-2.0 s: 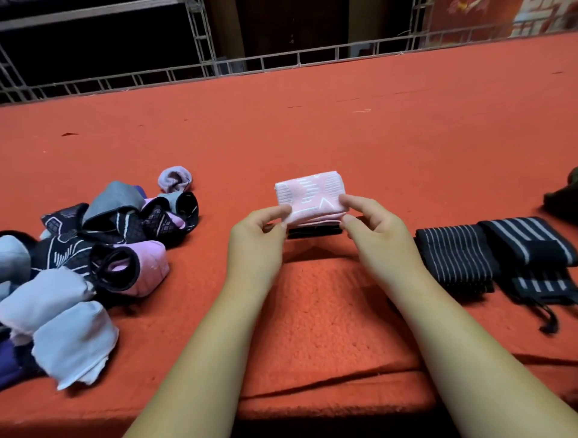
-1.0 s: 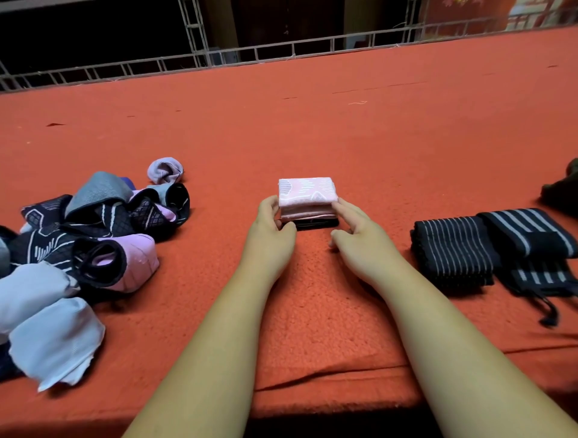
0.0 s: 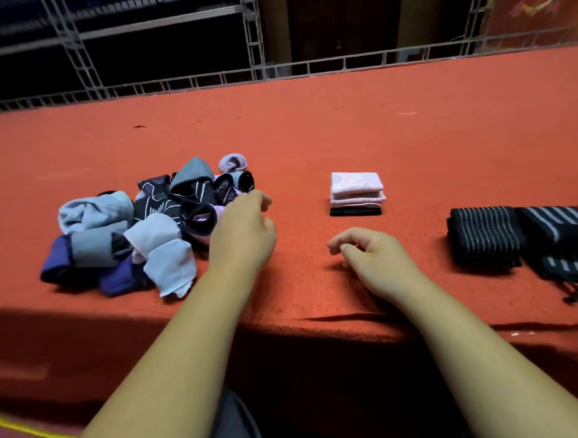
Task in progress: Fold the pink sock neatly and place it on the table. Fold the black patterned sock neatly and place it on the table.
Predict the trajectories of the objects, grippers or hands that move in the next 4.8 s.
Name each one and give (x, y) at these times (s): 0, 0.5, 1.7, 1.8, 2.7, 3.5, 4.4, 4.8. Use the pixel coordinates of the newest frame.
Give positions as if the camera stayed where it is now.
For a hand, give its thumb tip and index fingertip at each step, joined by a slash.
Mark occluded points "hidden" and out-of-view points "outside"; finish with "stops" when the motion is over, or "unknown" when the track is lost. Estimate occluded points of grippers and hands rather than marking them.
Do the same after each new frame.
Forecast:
black patterned sock with pink lining: (201, 221) (225, 212) (324, 236) (324, 237) (322, 213) (338, 235) (330, 229) (340, 228)
left hand: (261, 218)/(268, 201) (216, 228)/(226, 225) (328, 250)/(326, 225) (318, 244)/(319, 221) (272, 204)/(278, 203) (332, 251)/(327, 232) (291, 230)/(301, 220) (298, 224)/(320, 184)
right hand: (347, 249)/(331, 248) (332, 263)/(317, 266) (343, 243)/(332, 247) (346, 243)/(335, 248) (392, 233)/(389, 246) (362, 223)/(354, 231) (365, 241)/(364, 234) (387, 229)/(378, 221)

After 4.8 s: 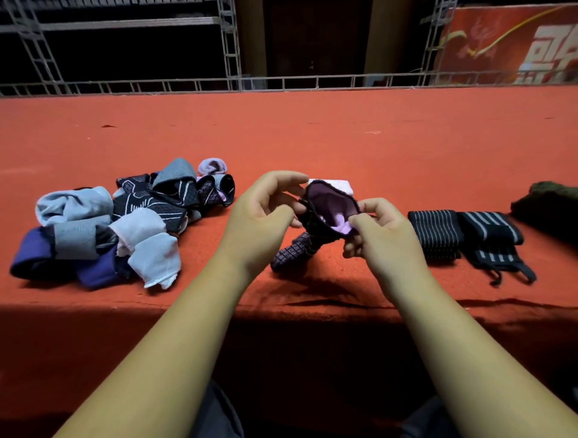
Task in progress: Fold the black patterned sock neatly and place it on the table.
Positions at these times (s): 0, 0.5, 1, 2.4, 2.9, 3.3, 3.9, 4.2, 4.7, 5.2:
black patterned sock with pink lining: (317, 224) (317, 243) (321, 273) (322, 275) (322, 288) (321, 282) (318, 260) (315, 250) (320, 259) (315, 237)
left hand: (284, 216)/(303, 183) (310, 212)/(313, 205) (314, 218)/(314, 213) (295, 248)/(298, 234) (284, 239)/(292, 234) (305, 257)/(304, 242) (302, 254)/(308, 241) (295, 250)/(301, 231) (288, 235)/(305, 251) (297, 246)/(297, 233)
right hand: (356, 223)/(349, 216) (376, 187)/(357, 187) (332, 228)/(324, 228) (352, 247)/(340, 234) (366, 256)/(348, 258) (331, 254)/(332, 231) (334, 256)/(331, 254) (343, 244)/(331, 233) (357, 252)/(338, 240) (341, 241)/(334, 240)

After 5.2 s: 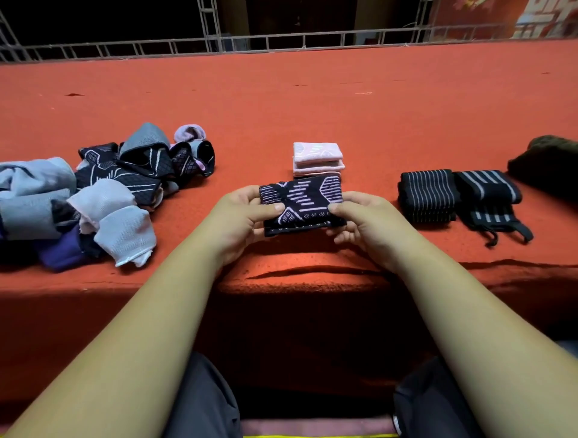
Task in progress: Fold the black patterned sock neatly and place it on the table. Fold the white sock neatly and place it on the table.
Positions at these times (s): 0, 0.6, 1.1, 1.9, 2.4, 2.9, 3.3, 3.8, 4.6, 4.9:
black patterned sock with pink lining: (302, 204) (313, 170) (319, 128) (316, 147) stops
white patterned sock: (126, 235) (126, 235) (126, 235) (126, 235) (126, 235) (132, 223) (226, 208) (283, 213) (277, 209) (293, 197)
left hand: (282, 214)/(282, 200) (281, 180)/(281, 174) (292, 153)/(300, 129) (278, 192)/(278, 181) (195, 210)/(199, 187) (143, 244)/(140, 226) (209, 216)/(202, 216) (283, 217)/(269, 204) (234, 209)/(246, 206) (206, 200)/(210, 194)
right hand: (329, 207)/(323, 206) (341, 183)/(344, 180) (338, 155)/(340, 139) (331, 183)/(321, 181) (289, 230)/(278, 231) (285, 241)/(276, 243) (274, 235)/(267, 224) (294, 229)/(299, 210) (329, 205)/(323, 202) (388, 196)/(381, 189)

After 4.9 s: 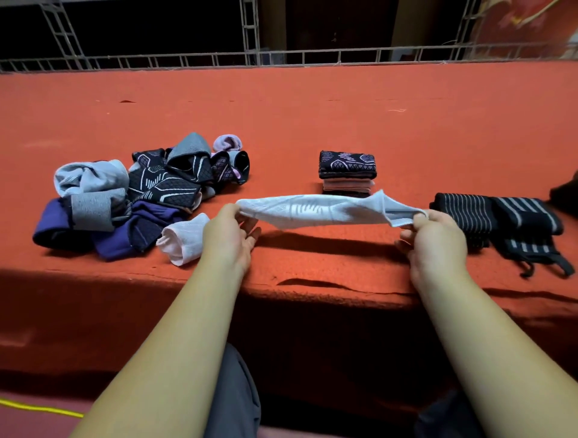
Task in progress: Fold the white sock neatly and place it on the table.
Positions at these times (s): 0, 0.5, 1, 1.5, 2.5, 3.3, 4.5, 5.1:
white patterned sock: (323, 210) (323, 251) (325, 237) (316, 281) (315, 279) (331, 270) (329, 282) (327, 279)
left hand: (242, 208)/(246, 203) (271, 204)/(268, 218) (265, 200)/(264, 196) (303, 214)/(302, 207) (300, 212)/(320, 207) (311, 239)/(312, 234) (293, 244)/(300, 236) (310, 245)/(306, 231)
right hand: (418, 217)/(411, 209) (386, 224)/(387, 246) (382, 213)/(376, 215) (340, 240)/(337, 245) (341, 215)/(351, 235) (352, 210)/(342, 214) (360, 244)/(346, 239) (341, 249)/(342, 226)

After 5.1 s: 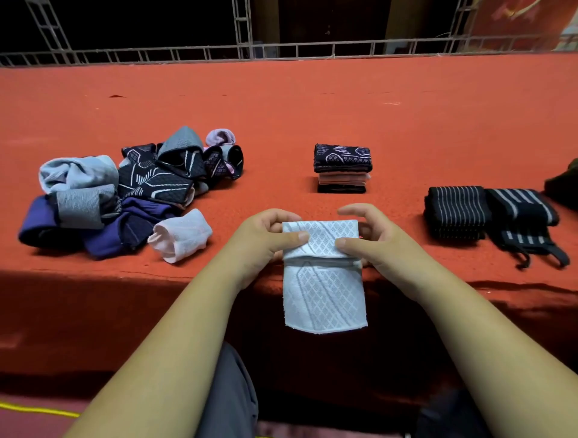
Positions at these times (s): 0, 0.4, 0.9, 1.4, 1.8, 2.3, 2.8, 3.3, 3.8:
white patterned sock: (323, 274) (324, 260) (323, 248) (315, 237) (327, 243) (322, 238) (323, 225) (326, 215) (343, 209)
left hand: (305, 239)/(301, 225) (309, 240)/(310, 227) (304, 230)/(303, 221) (291, 234)/(294, 215) (283, 214)/(307, 229) (306, 234)/(303, 216) (299, 222)/(293, 220) (298, 220)/(295, 214) (305, 221)/(313, 216)
right hand: (337, 243)/(338, 219) (341, 236)/(336, 226) (342, 233)/(338, 236) (341, 234)/(329, 213) (350, 226)/(342, 219) (362, 206)/(331, 216) (346, 226)/(342, 212) (346, 220)/(346, 210) (371, 221)/(376, 209)

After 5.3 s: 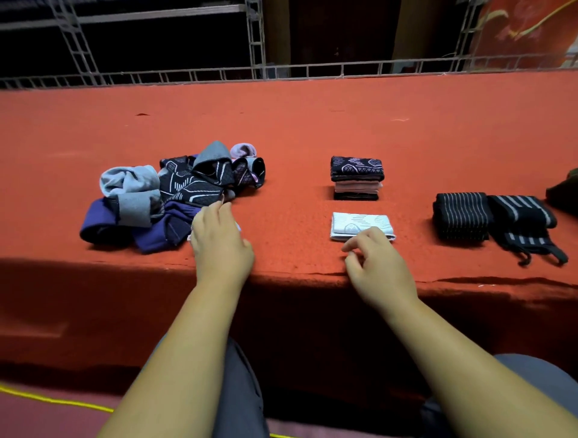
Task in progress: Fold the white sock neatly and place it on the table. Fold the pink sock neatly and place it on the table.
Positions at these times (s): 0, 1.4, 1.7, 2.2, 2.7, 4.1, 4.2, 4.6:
pale pink sock: (195, 233) (337, 233) (345, 232) (336, 237) (316, 236) (340, 279) (340, 280) (331, 286)
left hand: (239, 244)/(230, 215) (330, 219)/(307, 216) (354, 246)/(336, 218) (313, 224)/(320, 228) (261, 216)/(273, 211) (328, 228)/(333, 223) stops
right hand: (350, 256)/(346, 254) (351, 249)/(354, 239) (363, 247)/(364, 247) (353, 251)/(354, 252) (378, 243)/(383, 250) (352, 255)/(365, 242) (357, 249)/(364, 242) (361, 246)/(351, 255)

